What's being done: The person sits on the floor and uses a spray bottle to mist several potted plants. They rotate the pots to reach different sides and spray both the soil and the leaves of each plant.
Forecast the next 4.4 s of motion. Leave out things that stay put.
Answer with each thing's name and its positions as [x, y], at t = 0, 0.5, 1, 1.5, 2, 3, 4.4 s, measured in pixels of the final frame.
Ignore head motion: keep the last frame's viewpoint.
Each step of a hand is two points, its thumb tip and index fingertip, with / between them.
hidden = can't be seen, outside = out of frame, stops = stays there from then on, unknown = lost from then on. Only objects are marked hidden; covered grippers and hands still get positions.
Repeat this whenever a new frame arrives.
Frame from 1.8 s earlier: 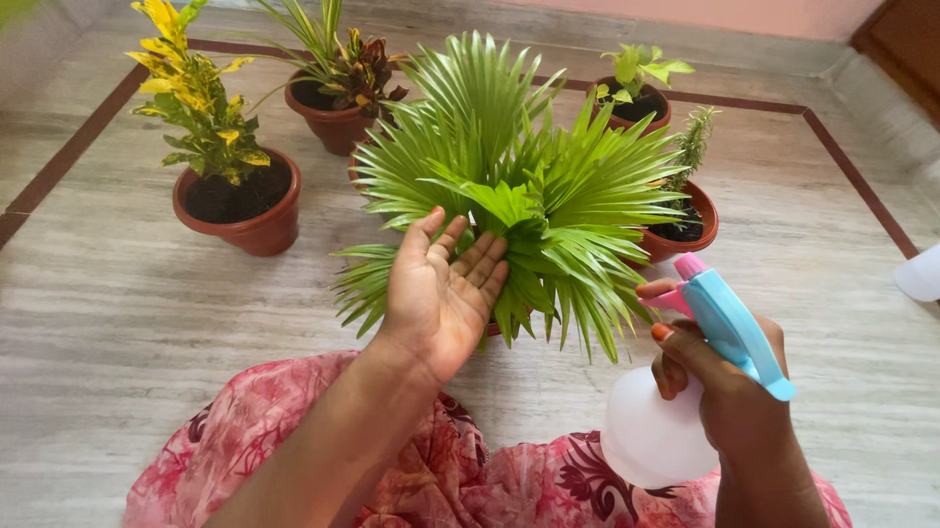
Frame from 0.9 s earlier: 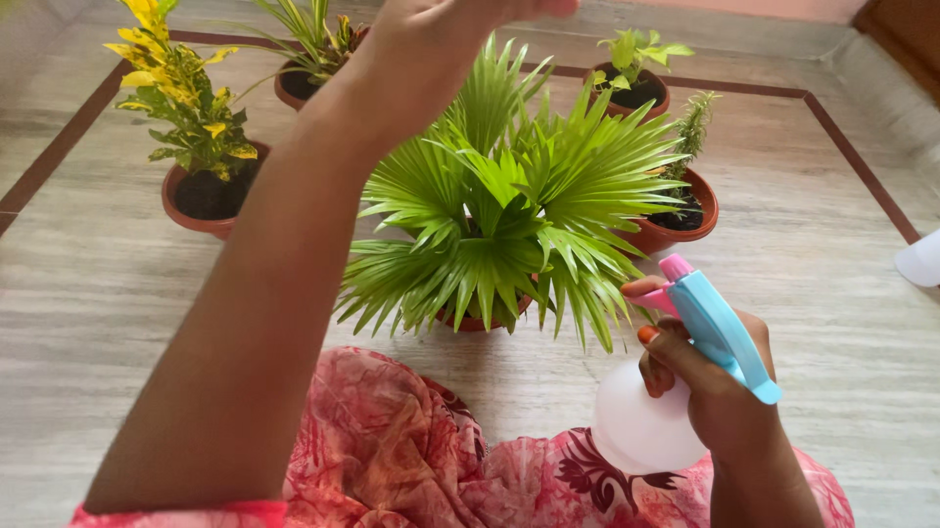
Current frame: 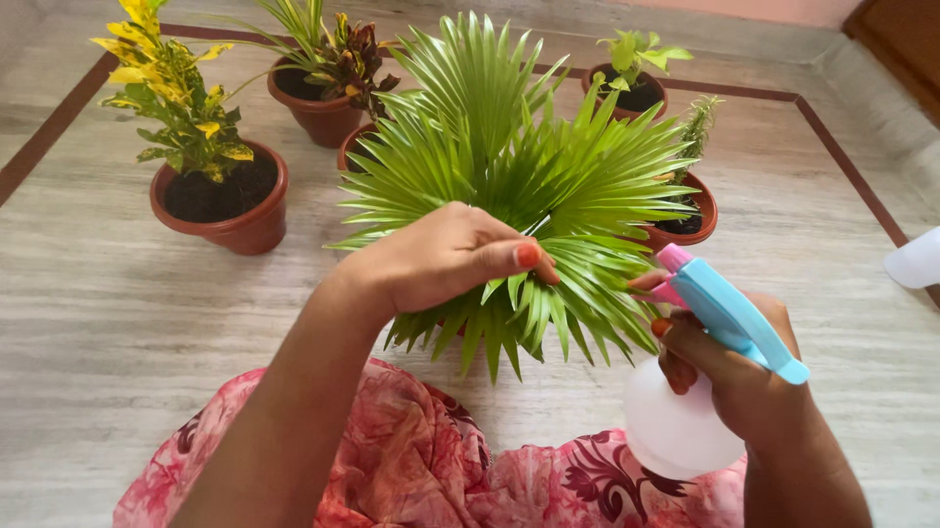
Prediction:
white spray bottle with blue head and pink trigger: [693, 378] [772, 305] [727, 300] [740, 286] [793, 299] [766, 338] [720, 429]
fan palm in terracotta pot: [502, 213] [496, 218] [485, 217] [486, 222] [487, 223] [493, 227] [529, 234]
left hand: [531, 256]/[541, 279] [537, 367]/[539, 329] [528, 381]/[530, 338] [528, 387]/[526, 343] [529, 392]/[527, 344] [537, 392]/[529, 350] [578, 382]/[595, 305]
right hand: [675, 329]/[644, 292] [639, 292]/[622, 247] [560, 308]/[550, 263] [574, 273]/[570, 234] [641, 259]/[635, 232] [702, 317]/[700, 279] [662, 347]/[649, 328]

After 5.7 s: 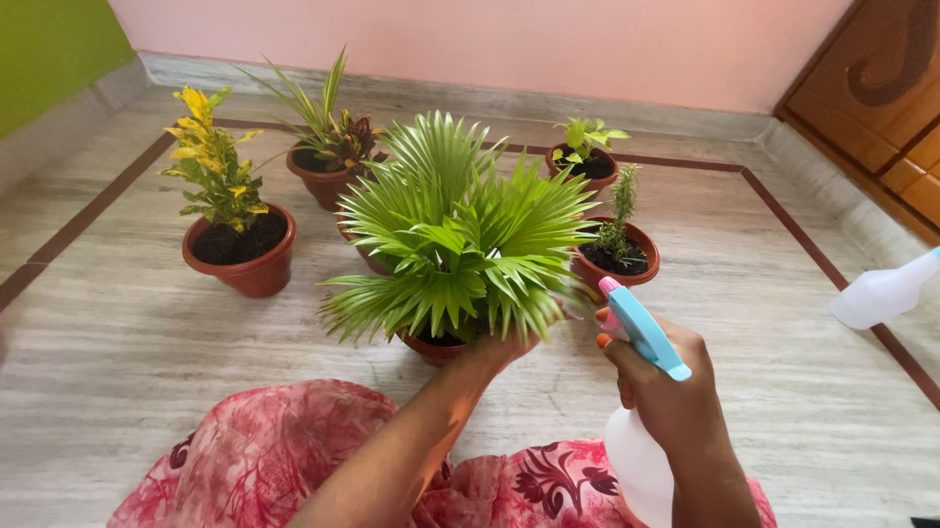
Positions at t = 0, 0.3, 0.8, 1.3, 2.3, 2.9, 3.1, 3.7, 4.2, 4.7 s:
white spray bottle with blue head and pink trigger: [643, 418] [648, 421] [646, 423] [644, 417] [637, 375] [558, 367] [561, 371] stops
left hand: [555, 297]/[557, 294] [541, 260]/[534, 250] [549, 303]/[549, 289] [515, 334]/[522, 335] [500, 259]/[505, 263] [469, 253]/[489, 261] [485, 303]/[510, 316] [439, 362]/[357, 327] [442, 315]/[432, 296] [471, 284]/[462, 264]
right hand: [606, 341]/[599, 324] [609, 345]/[600, 325] [608, 347]/[599, 327] [608, 346]/[598, 326] [608, 322]/[594, 298] [537, 331]/[530, 309] [544, 327]/[535, 310] [551, 331]/[539, 323] [551, 330]/[539, 323] [548, 335]/[537, 339]

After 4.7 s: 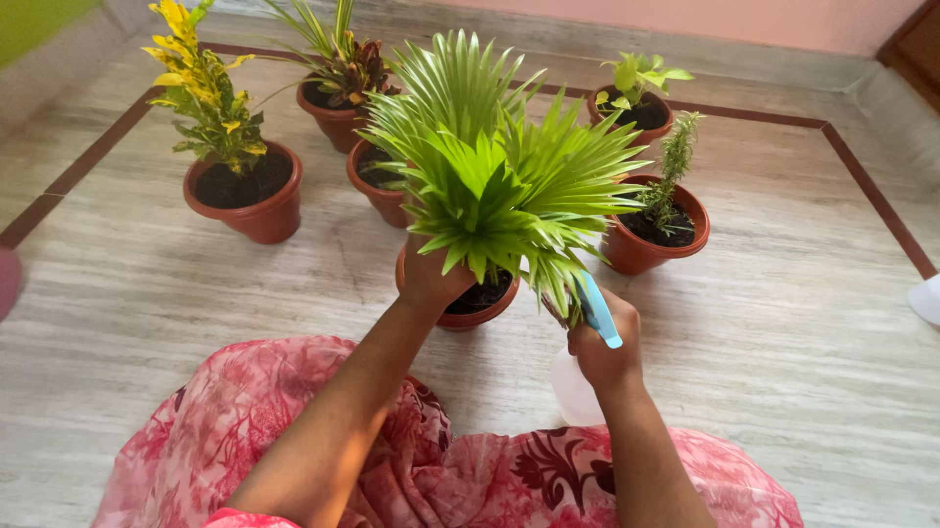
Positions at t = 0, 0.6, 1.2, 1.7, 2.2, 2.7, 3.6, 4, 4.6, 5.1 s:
white spray bottle with blue head and pink trigger: [586, 355] [614, 355] [669, 354] [756, 358] [735, 361] [736, 352] [696, 303] [690, 288] [684, 277] [683, 284]
fan palm in terracotta pot: [488, 194] [501, 193] [492, 195] [479, 202] [476, 206] [474, 211] [469, 208] [477, 205] [466, 206] [477, 203]
left hand: [496, 245]/[488, 221] [542, 246]/[517, 151] [547, 242]/[547, 165] [550, 247]/[544, 175] [552, 248]/[548, 185] [570, 249]/[560, 190] [578, 256]/[550, 194] [568, 265]/[554, 213] [493, 235]/[505, 191] [501, 236]/[542, 210]
right hand: [580, 309]/[567, 313] [602, 305]/[597, 288] [600, 270]/[608, 238] [587, 253]/[603, 258] [555, 256]/[568, 256] [510, 240]/[558, 263] [490, 260]/[517, 255] [491, 252]/[521, 250] [491, 255]/[516, 249] [491, 285]/[511, 267]

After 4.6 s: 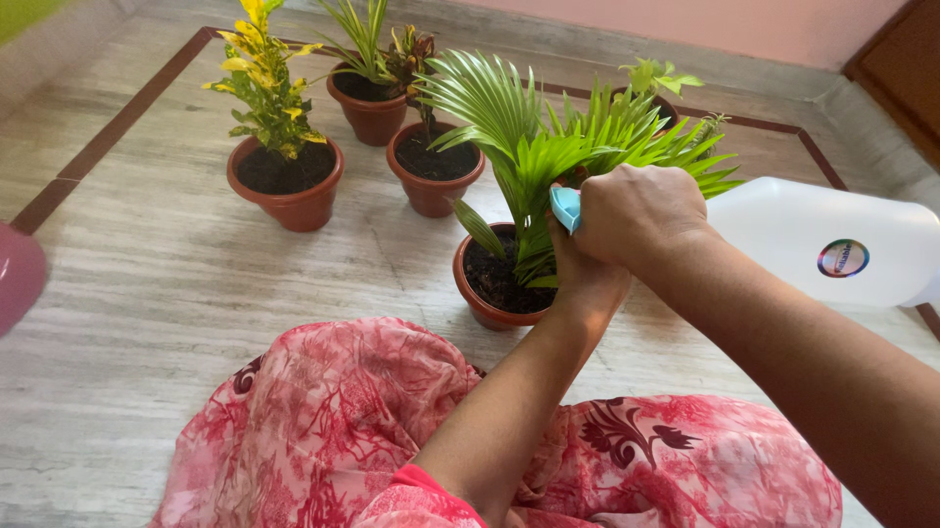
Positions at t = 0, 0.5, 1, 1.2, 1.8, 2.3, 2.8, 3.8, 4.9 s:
white spray bottle with blue head and pink trigger: [773, 239] [771, 245] [753, 253] [742, 250] [741, 248] [737, 249] [653, 302] [576, 378] [585, 370]
fan palm in terracotta pot: [539, 188] [541, 187] [542, 186] [538, 186] [538, 186] [530, 186] [529, 180] [549, 187] [539, 207]
left hand: [556, 217]/[577, 175] [558, 218]/[600, 194] [647, 226]/[627, 193] [651, 228]/[631, 191] [648, 235]/[631, 190] [645, 238]/[634, 187] [624, 249]/[619, 202] [464, 297]/[439, 209] [478, 279]/[478, 283]
right hand: [590, 225]/[607, 222] [587, 253]/[600, 238] [577, 262]/[591, 256] [559, 247]/[541, 218] [560, 255]/[549, 223] [554, 249]/[571, 223] [609, 219]/[590, 187] [562, 361]/[560, 342] [592, 345]/[589, 312]

